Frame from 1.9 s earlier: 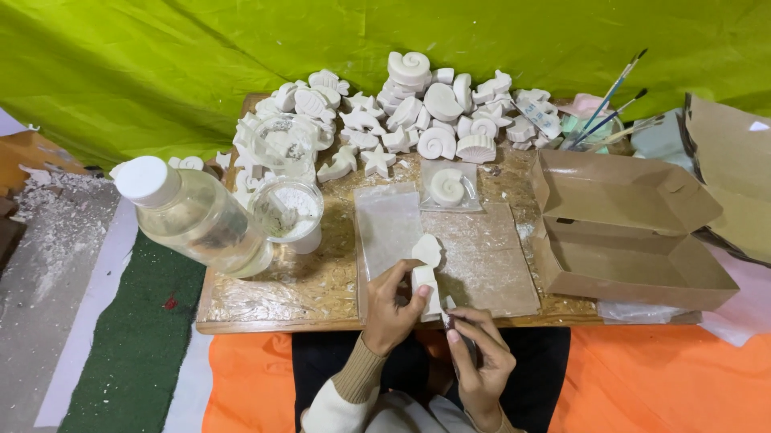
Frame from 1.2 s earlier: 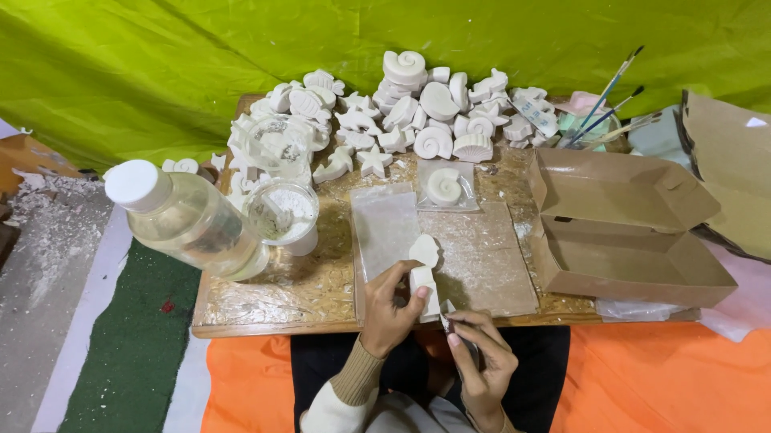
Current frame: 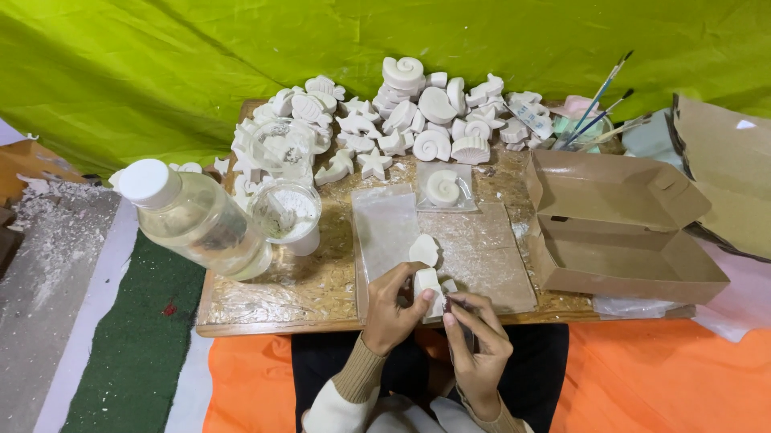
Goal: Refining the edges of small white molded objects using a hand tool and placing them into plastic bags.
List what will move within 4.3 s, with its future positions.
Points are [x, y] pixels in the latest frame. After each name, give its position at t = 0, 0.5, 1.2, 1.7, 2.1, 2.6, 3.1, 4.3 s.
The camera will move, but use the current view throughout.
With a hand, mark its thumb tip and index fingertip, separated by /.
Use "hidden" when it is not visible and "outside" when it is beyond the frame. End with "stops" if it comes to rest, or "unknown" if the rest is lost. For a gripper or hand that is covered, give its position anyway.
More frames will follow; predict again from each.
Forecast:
right hand: [443, 318]/[441, 305] [444, 321]/[443, 307] [444, 324]/[444, 310] [442, 321]/[443, 307] [442, 322]/[441, 310] [442, 331]/[441, 317] stops

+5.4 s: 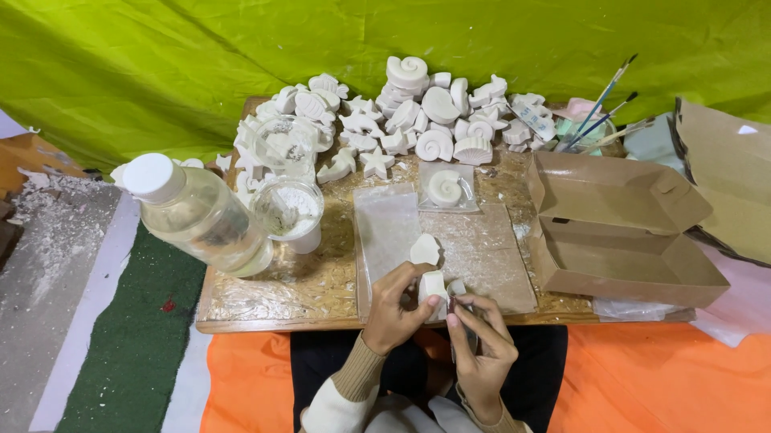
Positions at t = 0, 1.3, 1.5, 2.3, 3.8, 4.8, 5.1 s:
left hand: [440, 295]/[435, 270] [444, 305]/[434, 277] [445, 304]/[435, 278] [444, 306]/[436, 279] [440, 307]/[433, 281] [445, 313]/[437, 282] [447, 313]/[439, 282]

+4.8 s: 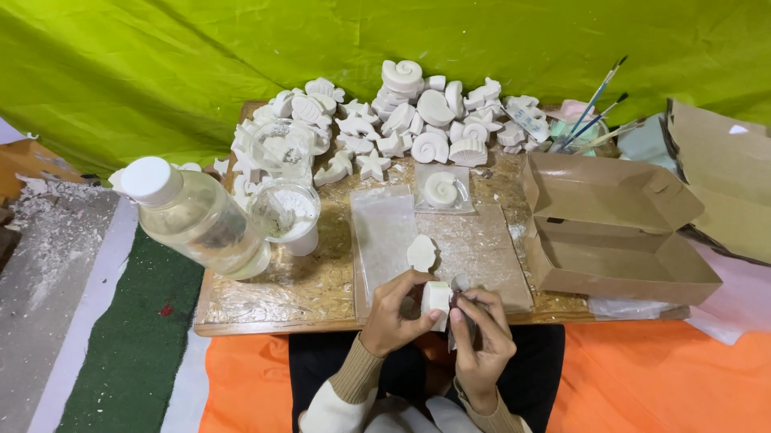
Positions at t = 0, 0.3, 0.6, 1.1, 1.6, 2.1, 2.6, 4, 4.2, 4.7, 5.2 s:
white ribbed plaster shell: [436, 304] [436, 305] [437, 305] [439, 304] [443, 297] [445, 291] [444, 288] [443, 286] [444, 288] [448, 286] [453, 289]
folded sandpaper strip: [457, 307] [458, 306] [459, 305] [462, 311] [462, 308] [464, 307] [465, 310] [465, 311] [464, 308] [468, 308] [472, 306]
left hand: [442, 312]/[434, 281] [444, 312]/[436, 281] [446, 312]/[440, 281] [446, 314]/[442, 282] [450, 316]/[445, 270] [450, 310]/[446, 264] [445, 304]/[445, 264] [427, 300]/[448, 270] [428, 302]/[448, 271] [427, 300]/[451, 270] [430, 300]/[456, 272]
right hand: [451, 315]/[452, 301] [450, 314]/[452, 300] [454, 314]/[454, 301] [459, 320]/[458, 307] [459, 316]/[461, 302] [461, 315]/[463, 300] [461, 319]/[462, 305] [464, 318]/[462, 305] [461, 315]/[463, 301] [465, 316]/[464, 303] [469, 312]/[467, 297]

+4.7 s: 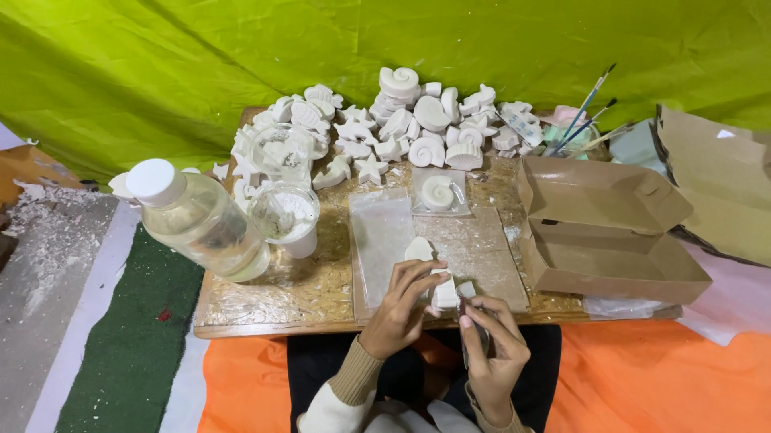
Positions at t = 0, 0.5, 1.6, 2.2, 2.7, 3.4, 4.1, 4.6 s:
left hand: [425, 306]/[447, 275] [427, 305]/[452, 277] [433, 307]/[453, 287] [445, 321]/[453, 281] [441, 322]/[440, 276] [437, 316]/[443, 278] [430, 316]/[442, 284] [430, 316]/[444, 286]

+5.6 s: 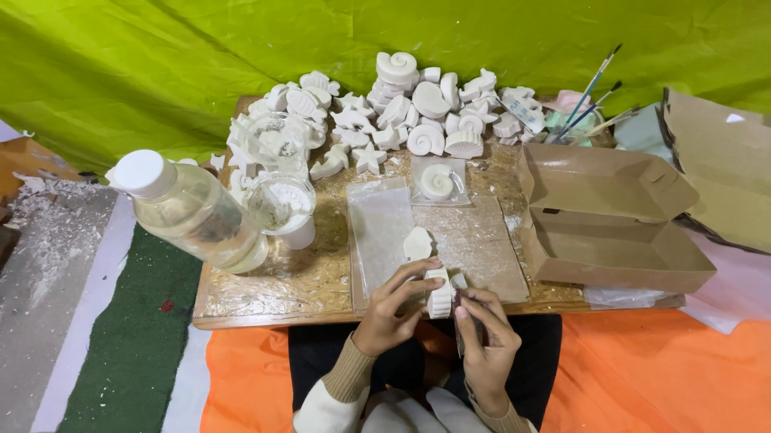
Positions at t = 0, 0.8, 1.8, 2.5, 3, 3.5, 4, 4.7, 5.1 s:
left hand: [426, 309]/[442, 284] [425, 309]/[443, 288] [425, 311]/[443, 296] stops

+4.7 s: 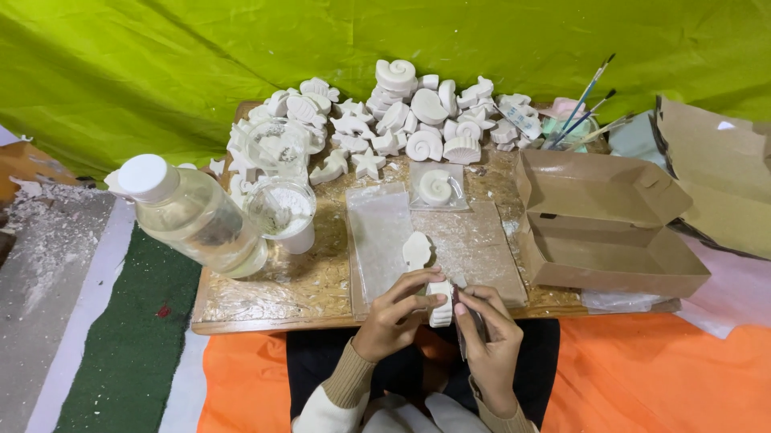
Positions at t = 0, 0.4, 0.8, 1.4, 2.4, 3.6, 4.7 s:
left hand: [430, 315]/[445, 304] [425, 314]/[444, 301] [424, 311]/[442, 296] [423, 311]/[441, 287] [423, 314]/[436, 280] [430, 314]/[435, 275] [430, 316]/[435, 273]
right hand: [457, 310]/[453, 297] [456, 314]/[452, 302] [456, 316]/[454, 303] [456, 317]/[452, 303] [454, 326]/[450, 310] stops

